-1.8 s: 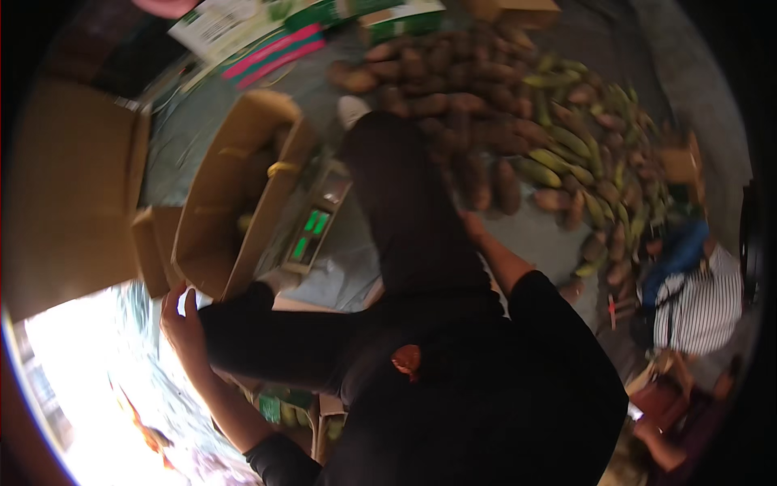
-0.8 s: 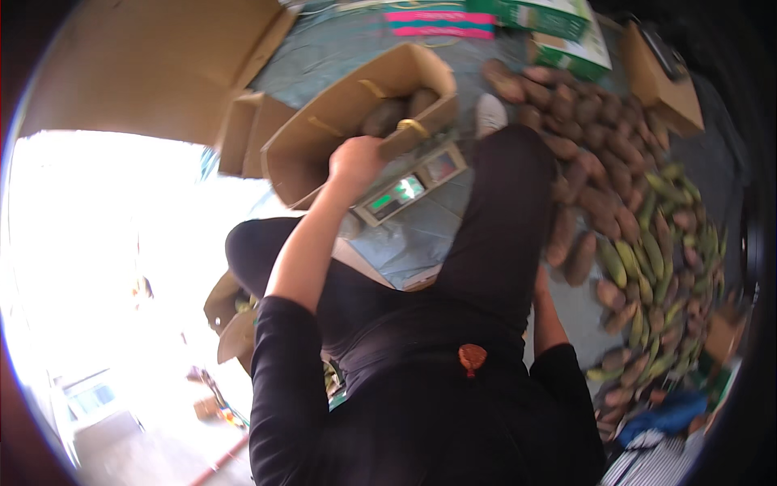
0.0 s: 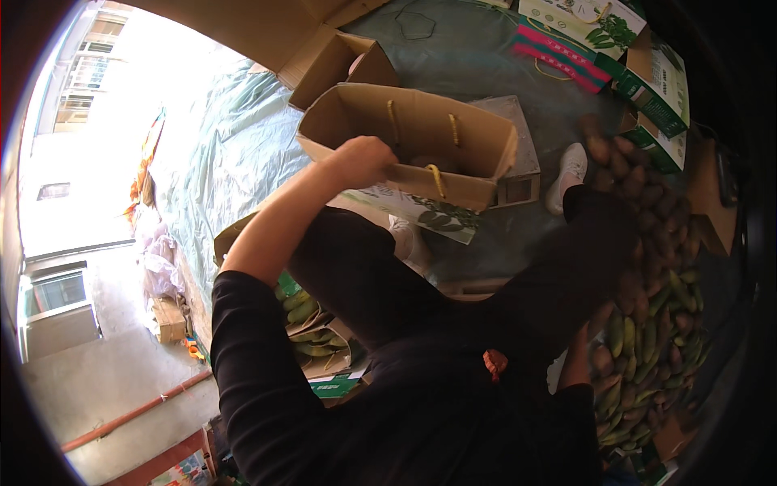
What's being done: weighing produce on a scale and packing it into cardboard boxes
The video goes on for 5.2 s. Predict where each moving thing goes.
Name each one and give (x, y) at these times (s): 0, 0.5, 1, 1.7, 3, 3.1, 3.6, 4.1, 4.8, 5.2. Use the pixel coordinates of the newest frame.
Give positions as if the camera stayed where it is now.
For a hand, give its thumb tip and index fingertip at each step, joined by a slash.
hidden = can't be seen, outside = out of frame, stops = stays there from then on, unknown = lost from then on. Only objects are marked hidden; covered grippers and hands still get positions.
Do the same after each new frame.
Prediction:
green and white cardboard box with yellow rope handles: (410, 152) (294, 139) (273, 185) (266, 184) stops
green and white cardboard box with yellow rope handles: (649, 80) (649, 80) (649, 80) (649, 80) (680, 98) (682, 99) (707, 168) (693, 130) (497, 108) (495, 121)
left hand: (381, 178)/(386, 169) (268, 175)/(268, 173) (247, 211)/(246, 212) (436, 139)/(446, 128) (481, 160)/(490, 154) (483, 156)/(490, 150) (478, 138)/(488, 131) (507, 97)/(537, 52) (475, 160)/(468, 156) (485, 163)/(478, 158)
right hand: (571, 294)/(565, 294) (572, 368)/(569, 366) (567, 291)/(564, 290) (566, 271)/(568, 270) (679, 133)/(676, 134) (688, 144)/(686, 144) (732, 211)/(732, 203) (736, 196)/(741, 183) (655, 121)/(654, 102) (610, 133)/(611, 111)

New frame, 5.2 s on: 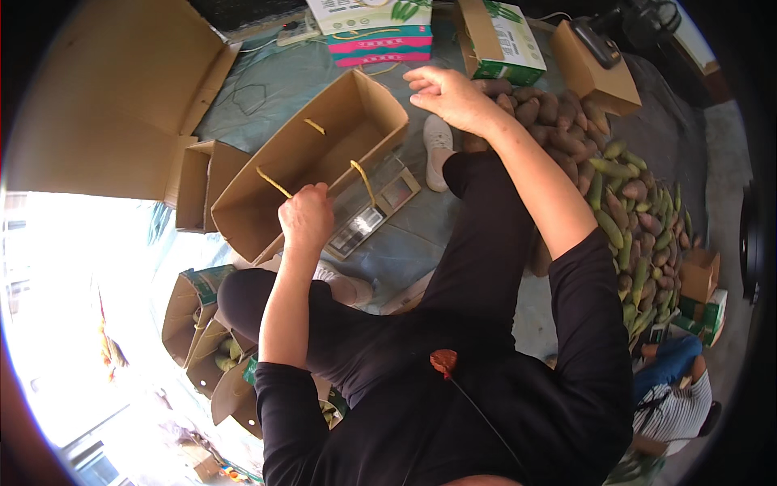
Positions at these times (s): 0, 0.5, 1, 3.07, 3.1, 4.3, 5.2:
green and white cardboard box with yellow rope handles: (311, 164) (318, 164) (316, 160) (324, 167) (326, 169) (327, 167) (311, 168)
reddish-brown radish: hidden hidden hidden (528, 179) (529, 178) (368, 123) hidden
left hand: (328, 201)/(320, 201) (296, 188)/(297, 192) (360, 161)/(362, 140) (309, 230)/(308, 221) (312, 230)/(314, 220) (313, 223)/(309, 216) (302, 222)/(298, 214)
right hand: (414, 98)/(407, 77) (525, 133)/(520, 118) (443, 144)/(433, 124) (513, 208)/(518, 193) (516, 210)/(521, 196) (343, 152)/(341, 138) (474, 287)/(475, 279)

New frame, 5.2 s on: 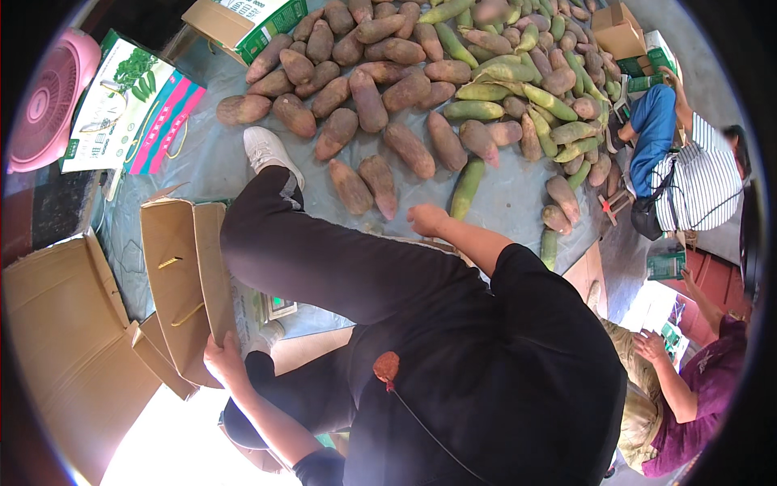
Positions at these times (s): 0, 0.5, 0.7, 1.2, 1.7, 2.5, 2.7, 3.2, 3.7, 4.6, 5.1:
green and white cardboard box with yellow rope handles: (194, 292) (195, 290) (195, 290) (200, 280) (209, 296) (200, 289) (199, 296) (198, 286) (200, 285) (202, 283) (199, 291)
reddish-brown radish: (379, 185) (379, 185) (379, 185) (375, 151) (93, 286) hidden hidden hidden hidden (223, 274) (223, 274)
reddish-brown radish: (350, 186) (350, 186) (350, 186) (350, 186) (350, 186) (350, 186) (350, 186) (350, 186) (350, 186) (239, 212) (144, 242)
left hand: (228, 334)/(222, 330) (227, 336)/(222, 331) (227, 337)/(222, 332) (239, 333)/(234, 325) (236, 332)/(231, 322) (232, 335)/(226, 332) (229, 330)/(226, 330) (228, 332)/(225, 331) (229, 333)/(225, 331) (239, 333)/(236, 322) (238, 332)/(238, 324)
right hand: (414, 229)/(410, 220) (403, 181)/(405, 173) (379, 172)/(389, 150) (373, 168)/(385, 141) (136, 276)/(73, 251) (170, 359)/(153, 350) (126, 242)/(108, 215) (387, 212)/(383, 202) (383, 191)/(385, 177) (366, 173)/(352, 149) (175, 242)/(118, 223)

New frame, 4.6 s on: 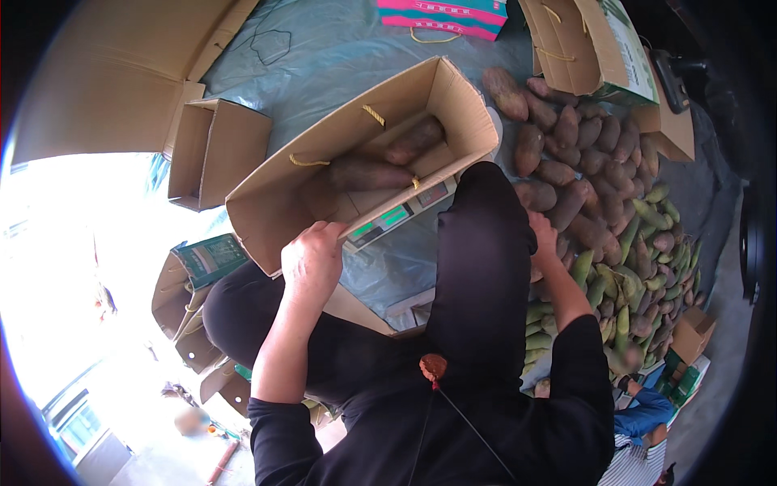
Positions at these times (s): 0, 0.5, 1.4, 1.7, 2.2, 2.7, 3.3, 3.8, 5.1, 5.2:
green and white cardboard box with yellow rope handles: (358, 164) (345, 165) (350, 177) (352, 176) (355, 171) (353, 172) (339, 168) (361, 170) stops
reddish-brown radish: (496, 188) (482, 117) (345, 187) (332, 191) (325, 206) (334, 173) (362, 168) (384, 164) stops
left hand: (335, 240)/(342, 229) (334, 239)/(342, 231) (343, 249)/(347, 245) (347, 247)/(347, 245) (344, 245)/(346, 242) (343, 244)/(344, 242) (331, 234)/(328, 224) (322, 224)/(324, 202) (359, 247)/(360, 205) (340, 235)/(332, 192)
right hand: (516, 243)/(525, 217) (498, 165)/(502, 71) (369, 197)/(350, 170) (347, 203)/(333, 171) (350, 217)/(321, 188) (360, 197)/(319, 151) (360, 167)/(372, 137) (528, 267)/(530, 261) (516, 297)/(516, 292) (518, 287)/(519, 283)

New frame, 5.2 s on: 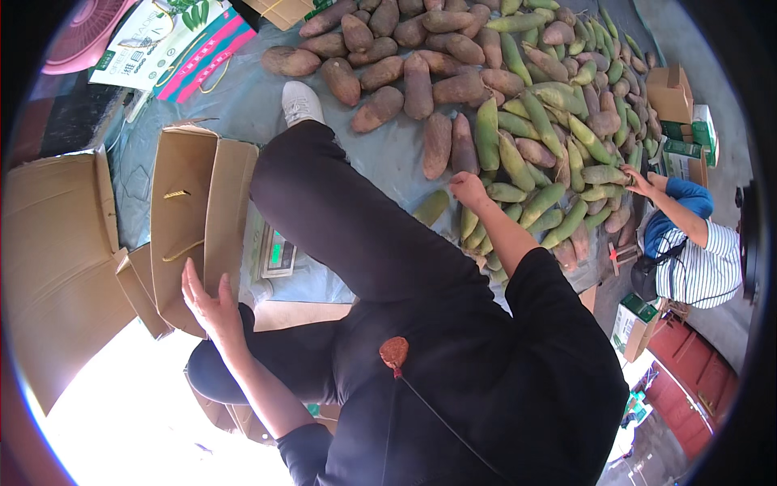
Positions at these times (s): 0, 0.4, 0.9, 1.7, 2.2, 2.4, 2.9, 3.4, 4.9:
reddish-brown radish: (436, 145) (434, 140) (442, 138) (187, 231) (209, 237) stops
left hand: (219, 279)/(188, 260) (229, 280)/(203, 262) (230, 272)/(225, 263) (236, 271)/(233, 264) (226, 270)/(220, 264) (227, 270)/(215, 265) (221, 273)/(210, 268) (226, 280)/(217, 276) (223, 269)/(207, 252)
right hand: (450, 186)/(450, 182) (423, 162)/(435, 163) (449, 153)/(447, 156) (209, 225)/(197, 201) (165, 224)/(156, 199) (280, 96)/(276, 76) (431, 179)/(429, 174) (425, 164)/(423, 157) (461, 72)/(465, 52)

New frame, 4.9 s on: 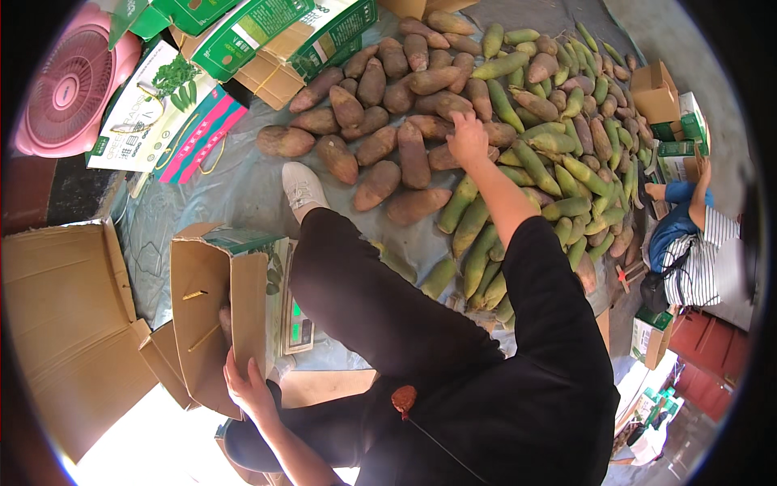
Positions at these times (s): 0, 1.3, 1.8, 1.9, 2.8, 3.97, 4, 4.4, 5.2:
reddish-brown radish: hidden (337, 96) (162, 298) (171, 288) hidden hidden hidden hidden hidden
left hand: (249, 362)/(231, 348) (257, 362)/(236, 348) (255, 362)/(233, 347) (254, 358)/(233, 342) (245, 363)/(227, 350) (246, 366)/(228, 355) (246, 365)/(229, 354) (246, 366)/(230, 353) (252, 373)/(238, 367)
right hand: (451, 136)/(452, 114) (365, 104)/(370, 50) (182, 311)/(157, 284) (187, 301)/(168, 276) (423, 275)/(424, 267) (420, 245)/(420, 237) (420, 243)/(420, 235) (419, 241)/(419, 233) (343, 119)/(365, 96)

